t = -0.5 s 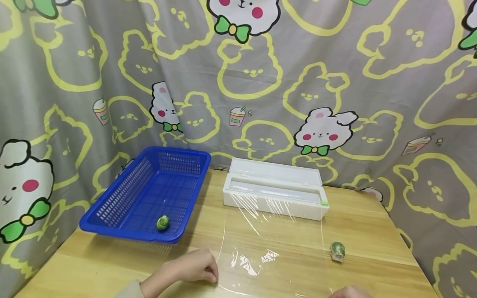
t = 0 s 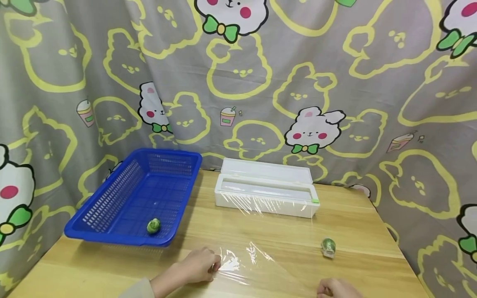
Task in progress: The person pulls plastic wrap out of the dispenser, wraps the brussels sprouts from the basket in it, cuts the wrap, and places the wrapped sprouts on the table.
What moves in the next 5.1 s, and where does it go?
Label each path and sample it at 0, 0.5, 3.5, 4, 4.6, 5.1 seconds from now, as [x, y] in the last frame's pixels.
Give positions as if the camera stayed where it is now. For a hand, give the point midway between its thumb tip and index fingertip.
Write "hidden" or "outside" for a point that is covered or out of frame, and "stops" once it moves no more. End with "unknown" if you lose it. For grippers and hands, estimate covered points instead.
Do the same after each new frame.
brussels sprout: [154, 226] [154, 226] [181, 194] [226, 212] [263, 249] [267, 263]
left hand: [212, 281] [214, 275] [183, 194] [228, 215] [266, 255] [271, 269]

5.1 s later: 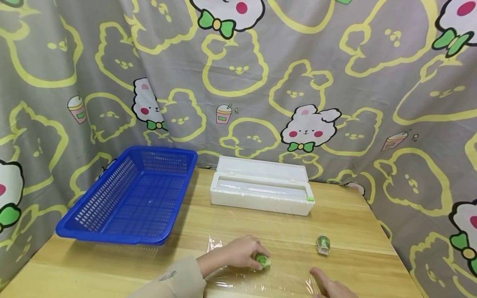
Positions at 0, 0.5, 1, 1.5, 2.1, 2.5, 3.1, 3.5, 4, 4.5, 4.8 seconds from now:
clear plastic wrap sheet: [261, 247] [261, 247] [263, 249] [263, 246] [263, 239] [263, 237] stops
left hand: [267, 267] [260, 266] [219, 288] [213, 283] [216, 260] [215, 252] [215, 253] [217, 254] [227, 262] [259, 261] [259, 261]

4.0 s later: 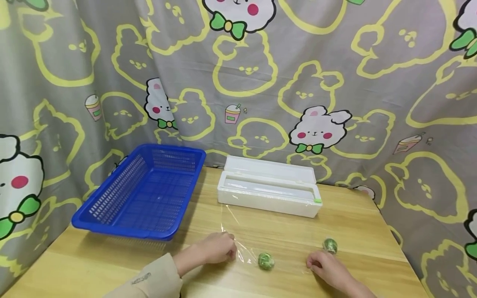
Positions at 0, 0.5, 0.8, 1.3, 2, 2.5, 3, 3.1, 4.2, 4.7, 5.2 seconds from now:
brussels sprout: [266, 262] [267, 261] [267, 261] [266, 256] [266, 248] [267, 244] [267, 243] [268, 242] [266, 234] [266, 228] [266, 224]
clear plastic wrap sheet: [269, 236] [269, 235] [269, 235] [268, 232] [269, 228] [268, 225] [268, 224] [268, 223] [268, 219] [268, 216] [268, 215]
left hand: [232, 260] [265, 261] [265, 260] [264, 256] [267, 254] [266, 249] [265, 244] [265, 240] [263, 235] [265, 232] [265, 226]
right hand: [311, 271] [311, 272] [306, 267] [272, 261] [268, 252] [267, 245] [269, 247] [269, 245] [268, 239] [268, 230] [269, 228]

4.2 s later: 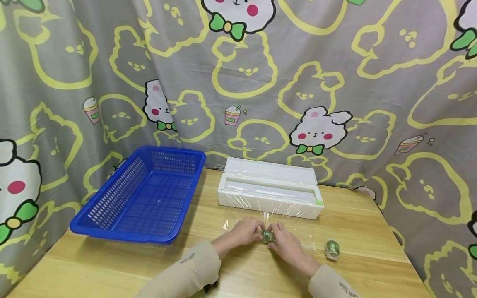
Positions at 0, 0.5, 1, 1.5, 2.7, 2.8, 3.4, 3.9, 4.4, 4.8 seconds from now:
brussels sprout: [268, 237] [267, 230] [267, 226] [268, 224] [269, 221] [268, 221] [269, 221] hidden hidden hidden
left hand: [264, 237] [266, 234] [267, 229] [268, 219] [267, 222] [267, 223] [270, 219] [307, 204] [318, 203] [321, 204]
right hand: [270, 241] [269, 233] [271, 230] [272, 226] [297, 221] [305, 215] [318, 204] stops

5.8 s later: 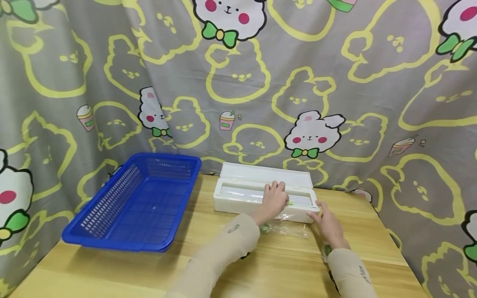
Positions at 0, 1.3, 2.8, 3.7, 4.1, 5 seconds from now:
clear plastic wrap sheet: [277, 228] [277, 228] [263, 225] [261, 231] [260, 232] [261, 228]
green sliding cutter: [289, 203] [219, 192] hidden [218, 192] stops
left hand: [289, 205] [214, 188] [230, 202] [231, 222] [229, 218] [233, 226]
right hand: [314, 208] [315, 207] [308, 213] [311, 223] [308, 228] [301, 236]

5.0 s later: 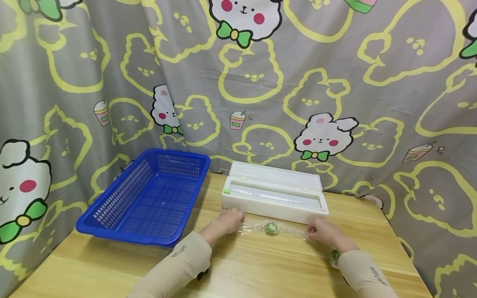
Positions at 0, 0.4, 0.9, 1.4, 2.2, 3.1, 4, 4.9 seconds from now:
brussels sprout: [272, 228] [272, 228] [272, 228] [273, 228] [273, 242] [272, 253] [271, 254] [268, 251]
clear plastic wrap sheet: [274, 228] [273, 230] [275, 229] [273, 229] [277, 247] [271, 259] [268, 260] [268, 248]
left hand: [240, 225] [241, 223] [249, 224] [269, 229] [274, 242] [274, 249] [271, 253] [270, 253]
right hand: [309, 239] [310, 241] [307, 235] [281, 228] [280, 250] [274, 266] [269, 278] [271, 262]

